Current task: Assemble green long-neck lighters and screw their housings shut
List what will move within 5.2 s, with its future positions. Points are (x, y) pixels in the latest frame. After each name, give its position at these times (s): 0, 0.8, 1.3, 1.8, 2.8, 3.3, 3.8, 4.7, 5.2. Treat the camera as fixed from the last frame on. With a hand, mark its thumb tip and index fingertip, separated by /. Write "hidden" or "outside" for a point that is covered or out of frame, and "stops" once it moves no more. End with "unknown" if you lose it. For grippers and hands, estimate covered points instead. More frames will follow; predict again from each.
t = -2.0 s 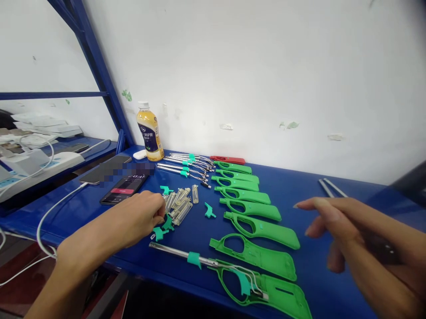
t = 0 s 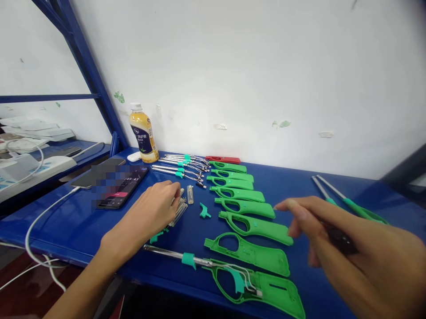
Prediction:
clear plastic fuel tank: hidden hidden hidden (180, 200) (194, 191) (228, 201) (234, 193) (229, 204) (231, 205)
small screwdriver with dark red handle: (341, 241) (332, 238) (330, 239) (328, 239) (321, 237) (262, 232) (268, 224) stops
left hand: (177, 195)/(177, 202) (175, 190)/(178, 192) (174, 193)/(175, 197) (179, 199)/(172, 203) (192, 191)/(190, 196) (238, 212)/(234, 222) (222, 192)/(217, 194) (213, 186)/(210, 204) (217, 190)/(212, 209)
right hand: (293, 212)/(284, 220) (288, 214)/(287, 225) (285, 215)/(286, 228) (285, 215)/(278, 219) (271, 214)/(268, 216) (230, 207)/(220, 210) (238, 198)/(231, 200) (232, 207)/(224, 200) (233, 204)/(226, 198)

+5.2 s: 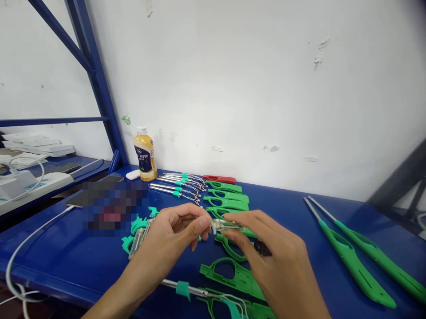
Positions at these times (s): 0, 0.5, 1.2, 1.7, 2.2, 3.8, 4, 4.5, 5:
green long-neck lighter body with metal tube: (230, 305) (230, 305) (230, 305) (230, 305) (242, 309) stops
clear plastic fuel tank: (227, 227) (225, 230) (220, 238) (255, 227) (284, 285) outside outside outside hidden
small screwdriver with dark red handle: (262, 249) (261, 252) (253, 259) (301, 264) outside (313, 303) (314, 304) hidden hidden
left hand: (215, 213)/(210, 231) (211, 218)/(207, 237) (210, 228)/(199, 255) (217, 234)/(211, 268) (227, 294)/(241, 287) (224, 292)/(236, 305) (227, 293)/(238, 296) (232, 286)/(237, 294) (226, 289)/(242, 289)
right hand: (229, 226)/(223, 220) (229, 231)/(220, 223) (236, 238)/(216, 229) (257, 232)/(243, 223) (273, 293)/(276, 298) (269, 305)/outside (270, 301)/outside (266, 304)/outside unknown

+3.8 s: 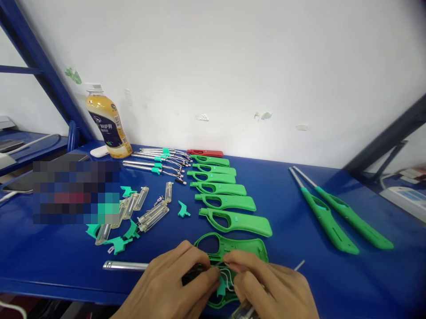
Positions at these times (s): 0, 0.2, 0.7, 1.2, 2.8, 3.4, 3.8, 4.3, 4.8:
clear plastic fuel tank: (244, 311) (244, 311) (255, 306) hidden hidden (243, 278) (249, 269) (250, 278) (245, 271)
small screwdriver with dark red handle: (296, 269) (296, 270) hidden hidden hidden (273, 308) (281, 299) hidden hidden
left hand: (205, 269)/(218, 278) (207, 270)/(219, 270) (214, 261)/(219, 267) (208, 265)/(224, 262) (209, 271)/(225, 270) (213, 270)/(224, 275) (236, 305)/(228, 268) (233, 300)/(225, 275) (230, 301)/(225, 279)

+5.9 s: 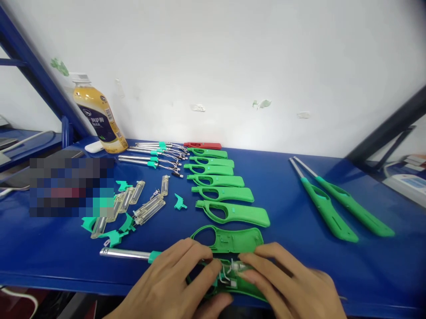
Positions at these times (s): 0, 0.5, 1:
left hand: (222, 284)/(222, 267) (222, 282)/(222, 267) (224, 289)/(227, 278)
right hand: (255, 278)/(237, 263) (238, 276)/(236, 253) (249, 275)/(235, 263)

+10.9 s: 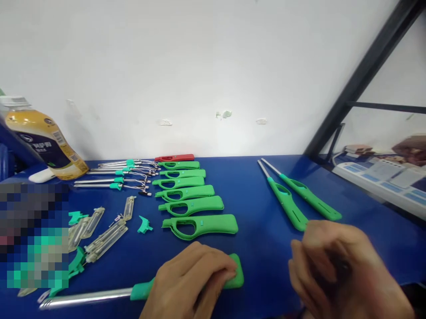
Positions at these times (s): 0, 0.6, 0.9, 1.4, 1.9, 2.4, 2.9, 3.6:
green long-neck lighter body with metal tube: (152, 289) (151, 288) (152, 289) (152, 288) (159, 285) stops
green housing cover half: (234, 270) (235, 275) (236, 276) (237, 278) (222, 279) (236, 277) (236, 279) (233, 274)
small screwdriver with dark red handle: hidden (287, 259) (286, 257) (267, 255) (270, 243) (259, 239) (258, 236) hidden
left hand: (221, 267)/(236, 272) (227, 267)/(244, 269) (226, 267)/(243, 265) (228, 269)/(244, 259) (234, 258)/(250, 246) (231, 261)/(247, 251) (229, 259)/(248, 256) (222, 267)/(245, 257)

